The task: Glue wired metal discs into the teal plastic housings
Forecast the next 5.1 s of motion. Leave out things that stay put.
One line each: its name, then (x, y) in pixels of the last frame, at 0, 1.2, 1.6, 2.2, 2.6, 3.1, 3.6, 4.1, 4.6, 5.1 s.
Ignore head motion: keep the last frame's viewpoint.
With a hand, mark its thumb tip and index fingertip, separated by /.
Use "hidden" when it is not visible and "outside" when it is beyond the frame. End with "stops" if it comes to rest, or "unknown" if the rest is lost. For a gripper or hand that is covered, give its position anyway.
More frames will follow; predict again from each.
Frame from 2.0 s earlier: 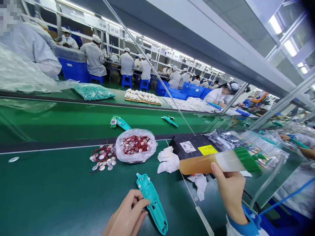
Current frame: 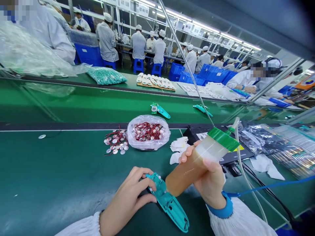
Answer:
amber glue syringe with green cap: (201, 161) (201, 177) (206, 175) (207, 173) (209, 174) (216, 177) (209, 168) (211, 168) (209, 168) (213, 166)
left hand: (155, 194)/(155, 195) (162, 196)/(159, 192) (162, 196)/(159, 193) (161, 196)/(158, 194) (161, 195)/(158, 194) (162, 197)/(159, 195) (161, 197)/(158, 196) stops
right hand: (205, 159)/(197, 145) (191, 184)/(190, 163) (198, 183)/(193, 159) (201, 182)/(195, 157) (201, 182)/(196, 159) (207, 186)/(201, 159) (211, 175)/(200, 153) (211, 177)/(202, 157) (212, 173)/(202, 155) (213, 176)/(205, 155)

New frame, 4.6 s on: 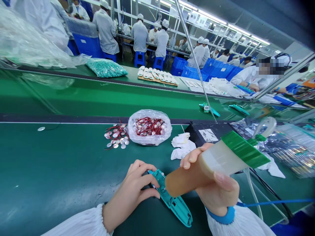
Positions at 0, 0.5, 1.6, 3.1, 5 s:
amber glue syringe with green cap: (214, 165) (219, 163) (222, 169) (242, 156) (215, 126)
teal plastic housing: (171, 197) (171, 197) (171, 196) (171, 194) (168, 187)
left hand: (161, 193)/(158, 191) (161, 193)/(157, 191) (160, 193)/(158, 190) (160, 191)/(158, 189) (156, 190)/(152, 184)
right hand: (218, 171)/(206, 151) (219, 174)/(210, 151) (219, 178)/(210, 156) (249, 153)/(234, 140) (214, 121)/(212, 125)

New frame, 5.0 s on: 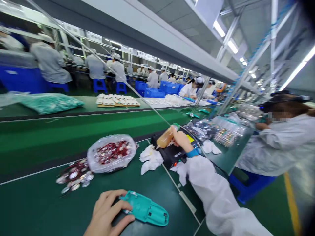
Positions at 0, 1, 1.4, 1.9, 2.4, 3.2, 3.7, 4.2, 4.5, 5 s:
teal plastic housing: (144, 208) (141, 212) (140, 213) (140, 217) (140, 217) (135, 214) stops
white wiping cloth: (181, 172) (166, 184) (155, 188) (146, 187) (186, 156) (176, 175) stops
left hand: (131, 219)/(127, 215) (132, 218)/(129, 218) (132, 217)/(129, 216) (133, 218)/(131, 218) (133, 219)/(131, 220) (120, 207)/(121, 190) (81, 194)/(86, 196) (62, 206)/(77, 199) (103, 215)/(114, 211) (112, 217)/(123, 216)
right hand: (168, 132)/(169, 135) (171, 183)/(168, 180) (166, 189)/(163, 196) (153, 200)/(146, 204) (190, 160)/(190, 158) (193, 184)/(184, 175) (172, 193)/(166, 189) unknown

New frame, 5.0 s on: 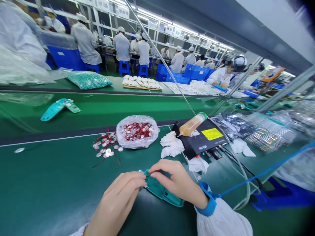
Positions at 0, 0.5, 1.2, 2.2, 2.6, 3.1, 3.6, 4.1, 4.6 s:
wired metal disc: (147, 175) (172, 177) (162, 186) (160, 190) stops
left hand: (137, 186)/(147, 188) (145, 200)/(155, 193) (152, 194)/(156, 179) (153, 193)/(158, 179) (153, 193)/(158, 179) (153, 195)/(158, 180) (152, 195)/(157, 179) (152, 196)/(158, 180) (153, 195)/(159, 177)
right hand: (153, 174)/(148, 177) (182, 171)/(179, 178) (174, 189)/(170, 193) (172, 190)/(169, 195) (174, 196)/(164, 192) (171, 195)/(161, 192) (171, 192)/(169, 194) (169, 192)/(168, 198) (170, 196)/(162, 195)

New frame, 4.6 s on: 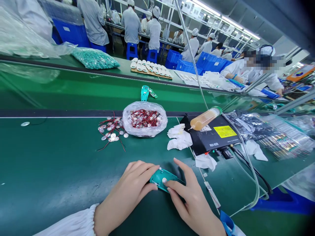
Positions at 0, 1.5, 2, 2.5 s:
teal plastic housing: (167, 181) (112, 118) (111, 91) (124, 90)
wired metal disc: (165, 181) (104, 122) hidden hidden
left hand: (156, 184)/(164, 167) (89, 123)/(88, 110) (105, 92)/(93, 84) (114, 137)/(107, 120)

